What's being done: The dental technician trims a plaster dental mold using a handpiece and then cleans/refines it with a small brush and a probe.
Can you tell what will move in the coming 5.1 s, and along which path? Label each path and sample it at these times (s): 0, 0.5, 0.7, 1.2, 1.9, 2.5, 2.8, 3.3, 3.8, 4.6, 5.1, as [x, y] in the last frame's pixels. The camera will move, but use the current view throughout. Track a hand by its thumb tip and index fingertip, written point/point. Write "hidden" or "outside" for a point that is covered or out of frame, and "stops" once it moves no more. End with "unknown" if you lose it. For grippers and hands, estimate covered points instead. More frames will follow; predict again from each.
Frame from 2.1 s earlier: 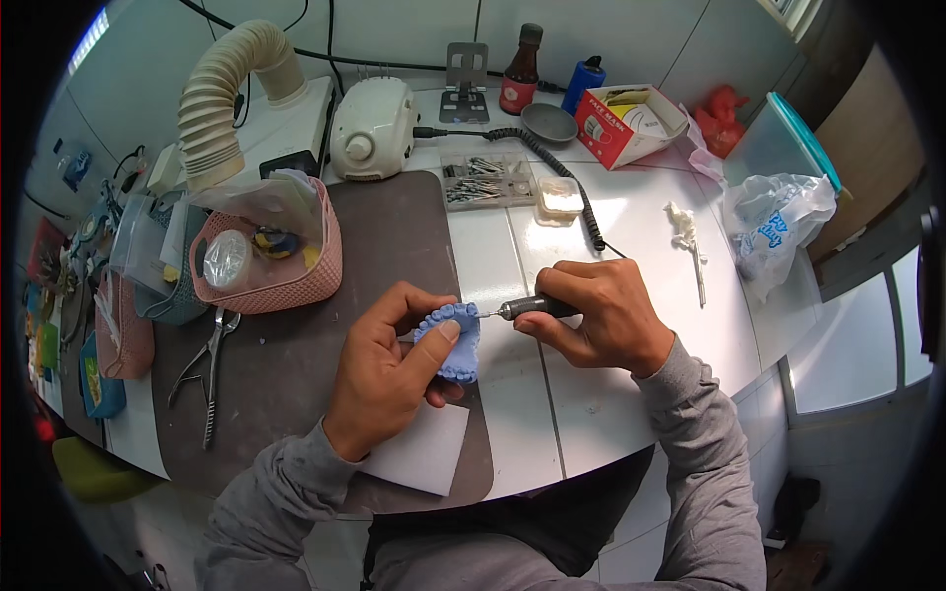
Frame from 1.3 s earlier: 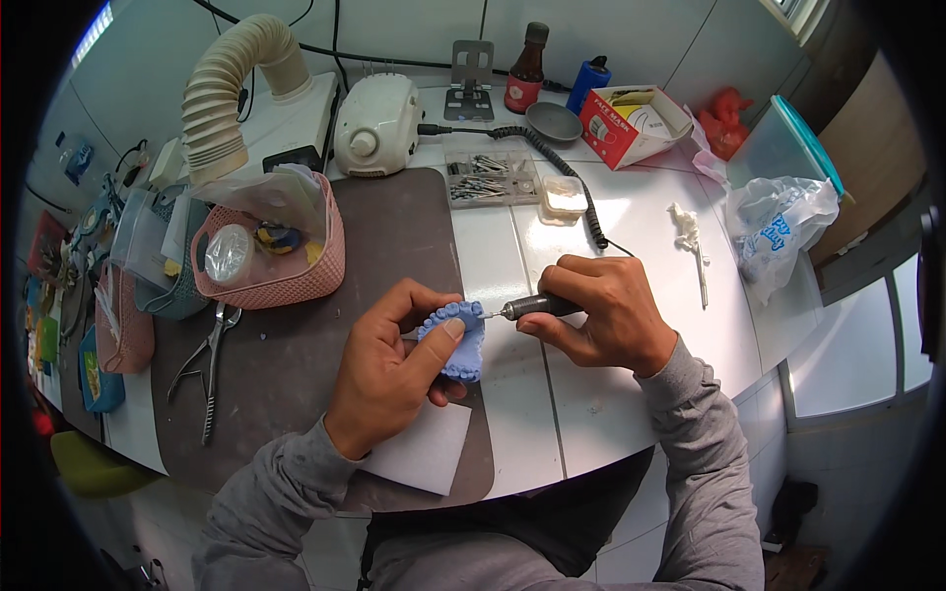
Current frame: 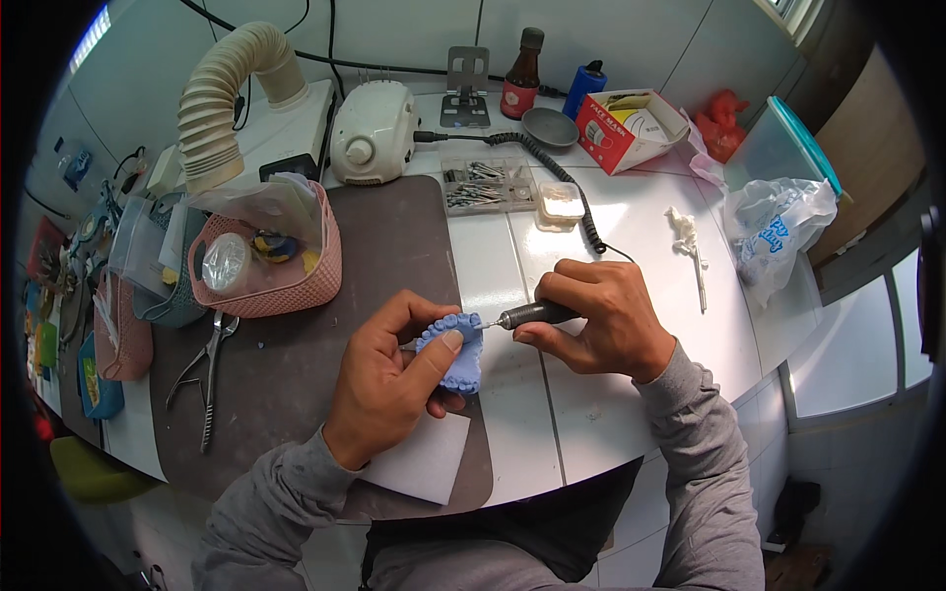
blue plaster dental mold: [454, 352] [454, 352] [454, 352] [453, 349] [420, 319] [423, 361] [425, 354] [423, 322] [493, 300] [515, 298] [516, 303]
black corded rotary handpiece: [532, 313] [532, 317] [532, 314] [533, 313] [568, 255] [591, 275] [589, 267] [574, 244] [577, 238] [596, 278] [589, 279]
left hand: [456, 337]/[455, 323] [456, 337]/[455, 322] [456, 338]/[455, 322] [456, 334]/[455, 319] [429, 313]/[431, 298] [418, 337]/[418, 325] [422, 335]/[424, 321] [421, 306]/[422, 291] [498, 286]/[497, 269] [517, 284]/[520, 264] [520, 283]/[525, 268]
right hand: [515, 336]/[553, 309] [514, 338]/[551, 311] [515, 336]/[551, 311] [516, 334]/[552, 309] [540, 277]/[576, 264] [559, 295]/[589, 269] [558, 284]/[589, 263] [550, 258]/[579, 251] [554, 252]/[583, 240] [575, 293]/[608, 277] [570, 297]/[601, 277]

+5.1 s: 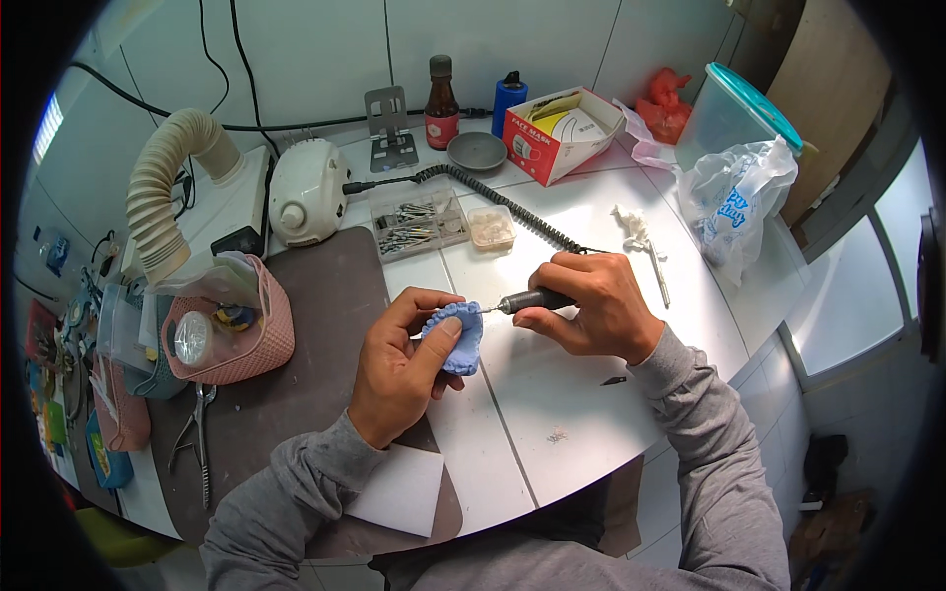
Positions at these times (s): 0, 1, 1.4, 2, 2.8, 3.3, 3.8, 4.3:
blue plaster dental mold: [457, 338] [457, 335] [452, 330] [450, 326] [452, 331] [458, 339] [458, 338] [437, 316]
black corded rotary handpiece: [532, 300] [531, 301] [532, 298] [536, 280] [534, 294] stops
left hand: [455, 319]/[462, 302] [455, 317]/[460, 301] [450, 313]/[453, 296] [444, 313]/[455, 289] [451, 317]/[460, 298] [458, 323]/[472, 302] [457, 324]/[472, 304] [433, 306]/[433, 281]
right hand: [514, 322]/[545, 295] [514, 324]/[543, 296] [515, 322]/[547, 292] [517, 301]/[553, 278] [513, 318]/[549, 287] [511, 328]/[547, 293] [512, 327]/[546, 294] [514, 316]/[549, 286]

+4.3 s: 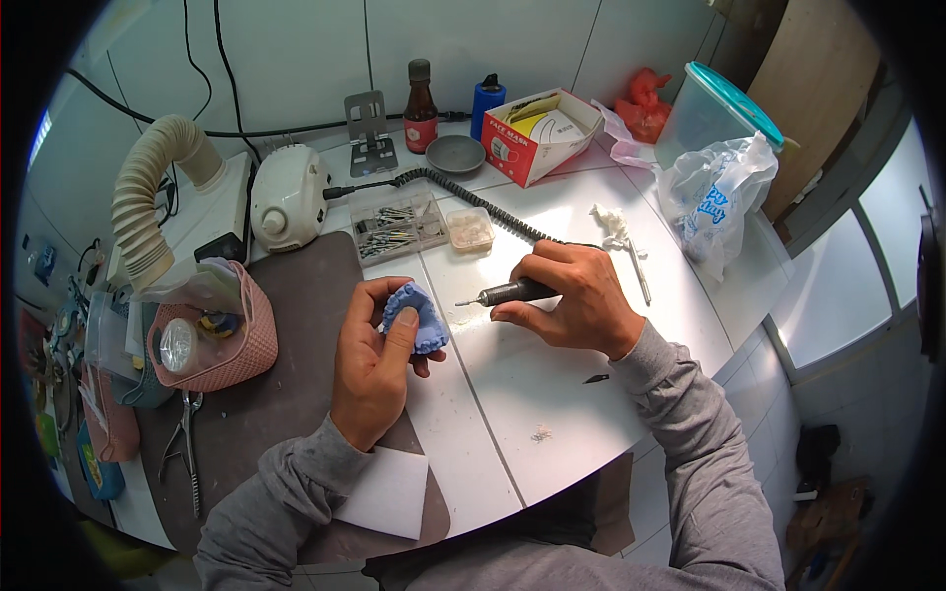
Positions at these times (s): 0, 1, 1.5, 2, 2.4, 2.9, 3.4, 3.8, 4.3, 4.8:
blue plaster dental mold: [417, 319] [432, 336] stops
left hand: [412, 309]/[412, 284] [432, 323]/[436, 307] [434, 323]/[440, 309] stops

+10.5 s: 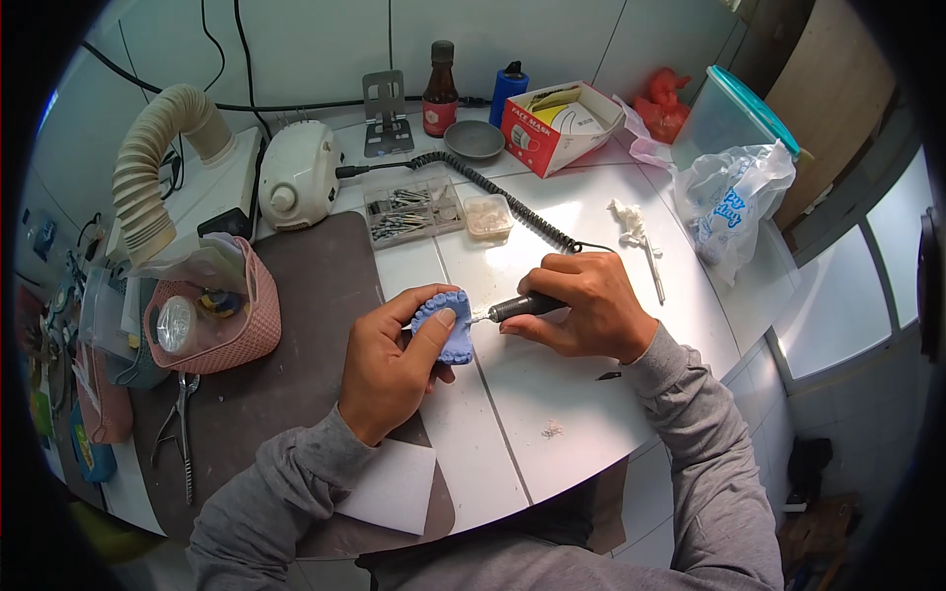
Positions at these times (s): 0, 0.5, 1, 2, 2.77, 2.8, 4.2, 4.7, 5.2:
black corded rotary handpiece: [522, 306] [525, 296] [525, 310] [535, 279] [533, 280] [533, 280] [526, 294] [526, 294] [524, 307]
right hand: [504, 330]/[538, 300] [506, 321]/[539, 292] [508, 331]/[542, 301] [514, 298]/[543, 276] [513, 297]/[545, 279] [513, 297]/[544, 279] [508, 318]/[536, 289] [507, 319]/[533, 289] [506, 332]/[533, 298]

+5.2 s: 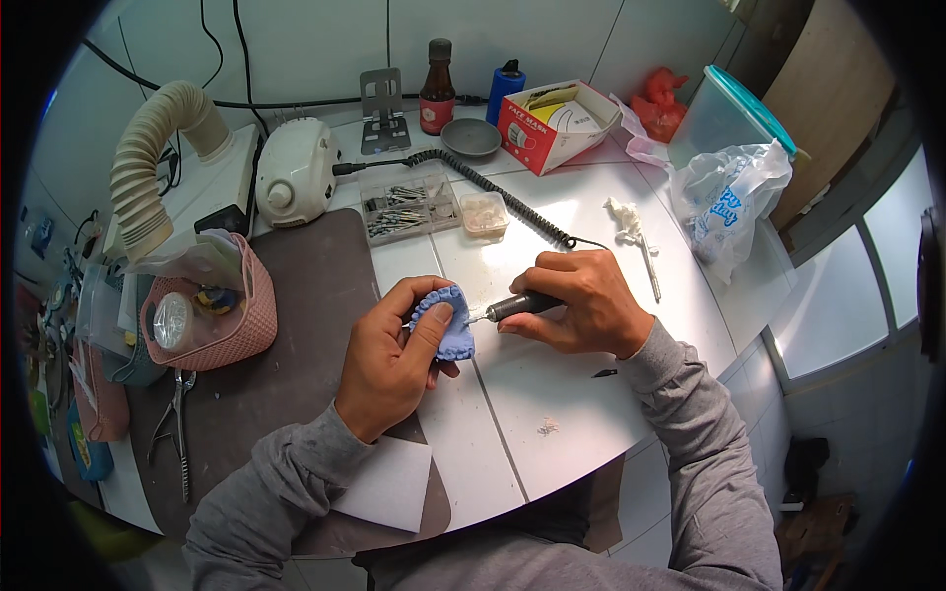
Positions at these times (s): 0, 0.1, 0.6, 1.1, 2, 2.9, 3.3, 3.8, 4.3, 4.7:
black corded rotary handpiece: [520, 304] [522, 296] [519, 301] [529, 284] [520, 302] [520, 302] [519, 301] [520, 301] [519, 306] [520, 295]
left hand: [447, 307]/[453, 292] [448, 307]/[454, 291] [449, 309]/[451, 293] [441, 303]/[442, 274] [443, 312]/[429, 272] [443, 313]/[429, 274] [444, 313]/[429, 272] [447, 317]/[435, 276] stops
right hand: [502, 329]/[529, 295] [502, 322]/[529, 290] [500, 326]/[536, 295] [511, 307]/[537, 277] [499, 326]/[536, 299] [501, 324]/[535, 297] [501, 326]/[539, 300] [500, 325]/[541, 302] [500, 329]/[541, 303] [503, 321]/[539, 297]

